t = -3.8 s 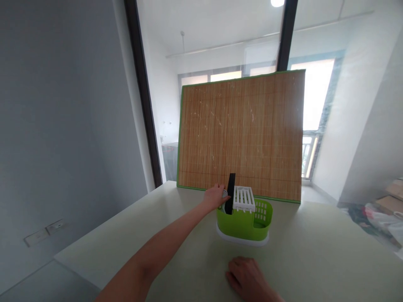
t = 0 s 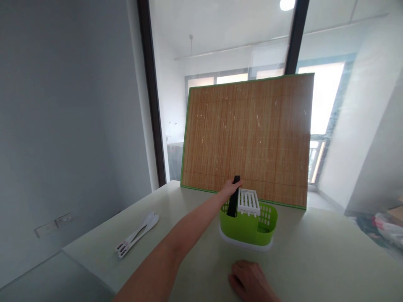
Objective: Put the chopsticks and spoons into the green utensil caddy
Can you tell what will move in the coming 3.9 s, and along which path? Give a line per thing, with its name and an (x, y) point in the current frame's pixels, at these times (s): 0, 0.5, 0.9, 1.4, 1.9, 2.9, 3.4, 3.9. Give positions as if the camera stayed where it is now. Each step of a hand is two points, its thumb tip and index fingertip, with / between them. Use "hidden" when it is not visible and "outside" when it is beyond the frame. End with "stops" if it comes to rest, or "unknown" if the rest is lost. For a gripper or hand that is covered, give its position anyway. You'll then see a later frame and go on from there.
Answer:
green utensil caddy: (247, 224) (247, 224) (247, 224) (247, 224) (247, 224) (247, 224) (248, 221) (205, 201)
black chopsticks: (234, 196) (232, 198) (225, 174) (158, 191) (115, 236) (113, 242) stops
left hand: (242, 182)/(241, 185) (239, 187)/(237, 198) (224, 158)/(229, 172) (170, 184)/(164, 192) (141, 215)/(133, 222) (219, 224)/(223, 219) (269, 241)/(267, 239) (214, 209)/(215, 210)
right hand: (234, 276)/(237, 281) (233, 277)/(236, 282) (234, 276)/(238, 283) (233, 276)/(238, 284) (234, 276)/(238, 284) (234, 275)/(236, 282) (237, 277)/(233, 268) (233, 276)/(236, 282)

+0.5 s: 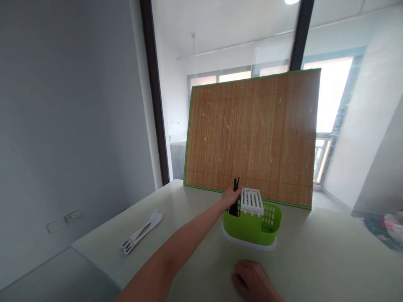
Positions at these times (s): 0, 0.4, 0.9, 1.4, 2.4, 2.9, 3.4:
green utensil caddy: (251, 223) (251, 223) (251, 223) (251, 223) (251, 223) (251, 220) (208, 200)
black chopsticks: (235, 197) (228, 173) (162, 190) (121, 233) (120, 239) stops
left hand: (242, 186)/(240, 197) (227, 157)/(232, 170) (174, 182)/(168, 190) (145, 212)/(138, 219) (222, 223)/(226, 217) (273, 240)/(271, 239) (218, 208)/(218, 208)
right hand: (237, 275)/(240, 280) (238, 274)/(241, 281) (237, 275)/(241, 283) (237, 275)/(241, 283) (237, 274)/(239, 281) (240, 276)/(236, 267) (236, 274)/(240, 281)

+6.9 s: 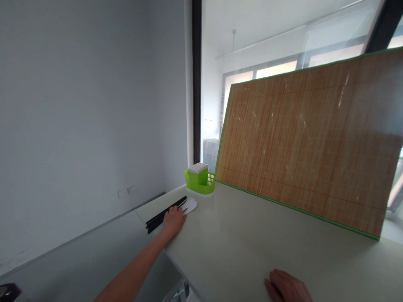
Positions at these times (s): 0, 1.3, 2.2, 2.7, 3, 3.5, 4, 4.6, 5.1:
green utensil caddy: (200, 182) (200, 182) (200, 182) (200, 182) (200, 182) (200, 182) (200, 182) (200, 180) (209, 185)
bunch of white spoons: (185, 209) (296, 298) (305, 270) stops
black chopsticks: (165, 214) (165, 214) (167, 212) (196, 228) (249, 262) (273, 276) (277, 282) stops
left hand: (184, 214)/(181, 212) (285, 297)/(283, 283) (171, 211)/(170, 211) (198, 230)/(196, 227) (247, 278)/(242, 266) outside/(263, 281) (237, 247)/(239, 234) (207, 192)/(206, 187) (221, 195)/(219, 191)
right hand: (268, 280)/(273, 288) (282, 268)/(280, 268) (272, 285)/(273, 284) (270, 286)/(279, 295) (272, 284)/(280, 294) (274, 285)/(280, 294) stops

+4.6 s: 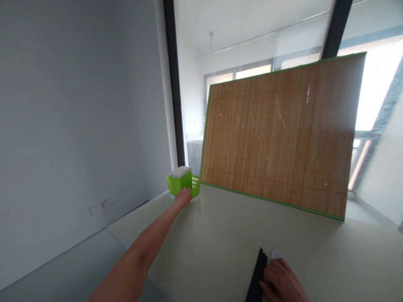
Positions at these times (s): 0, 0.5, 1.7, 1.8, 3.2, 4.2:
green utensil caddy: (183, 185) (193, 189) (274, 220) (273, 218) (272, 222) (272, 222)
pair of black chopsticks: hidden hidden hidden hidden (254, 271) (241, 264)
left hand: (192, 196)/(190, 192) (206, 198)/(204, 194) (308, 256)/(305, 246) (296, 258)/(294, 250) (246, 282)/(243, 281) (231, 272)/(232, 268)
right hand: (262, 281)/(269, 288) (262, 281)/(268, 288) (269, 280)/(262, 266) (269, 281)/(261, 268) (260, 294)/(251, 281) (261, 290)/(255, 285)

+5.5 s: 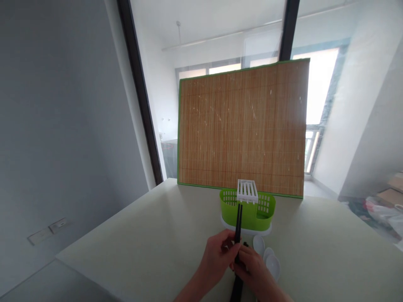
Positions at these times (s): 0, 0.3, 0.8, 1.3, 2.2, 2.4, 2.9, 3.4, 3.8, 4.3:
pair of black chopsticks: (238, 235) (239, 239) (235, 240) (222, 218) (236, 187) stops
pair of black chopsticks: hidden hidden hidden hidden hidden hidden hidden hidden (232, 263) (223, 261)
left hand: (240, 244)/(241, 242) (240, 249)/(241, 247) (236, 249)/(238, 246) (224, 220)/(225, 219) (236, 189)/(235, 187) (236, 189)/(236, 186) (230, 192)/(229, 186) (232, 291)/(228, 283) (225, 283)/(222, 279) (221, 279)/(219, 273)
right hand: (232, 262)/(232, 267) (231, 267)/(231, 268) (233, 267)/(232, 269) (237, 261)/(234, 259) (243, 252)/(240, 255) (243, 252)/(240, 256) (246, 251)/(242, 254) (242, 264)/(239, 265) (238, 278)/(234, 278) (239, 279)/(234, 277)

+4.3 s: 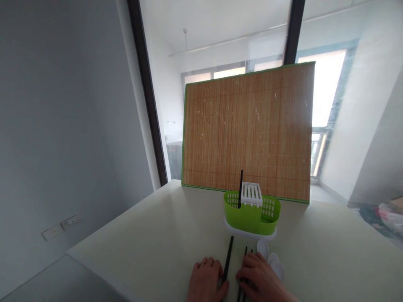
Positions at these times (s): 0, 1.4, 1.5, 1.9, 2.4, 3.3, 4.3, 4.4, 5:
pair of black chopsticks: (227, 264) (237, 247) (235, 244) (237, 243) (232, 251) (229, 177) (238, 189) stops
left hand: (224, 282)/(222, 276) (238, 252)/(239, 249) (235, 251)/(237, 248) (236, 255)/(239, 250) (233, 257)/(236, 253) (232, 177)/(231, 176) (240, 190)/(238, 190) (241, 189)/(239, 189) (241, 280)/(241, 257)
right hand: (243, 283)/(237, 281) (240, 282)/(236, 275) (241, 289)/(235, 281) (232, 274)/(231, 277) (232, 280)/(236, 284) (241, 267)/(235, 263) (242, 265)/(238, 267) (242, 265)/(239, 268) (252, 250)/(249, 253)

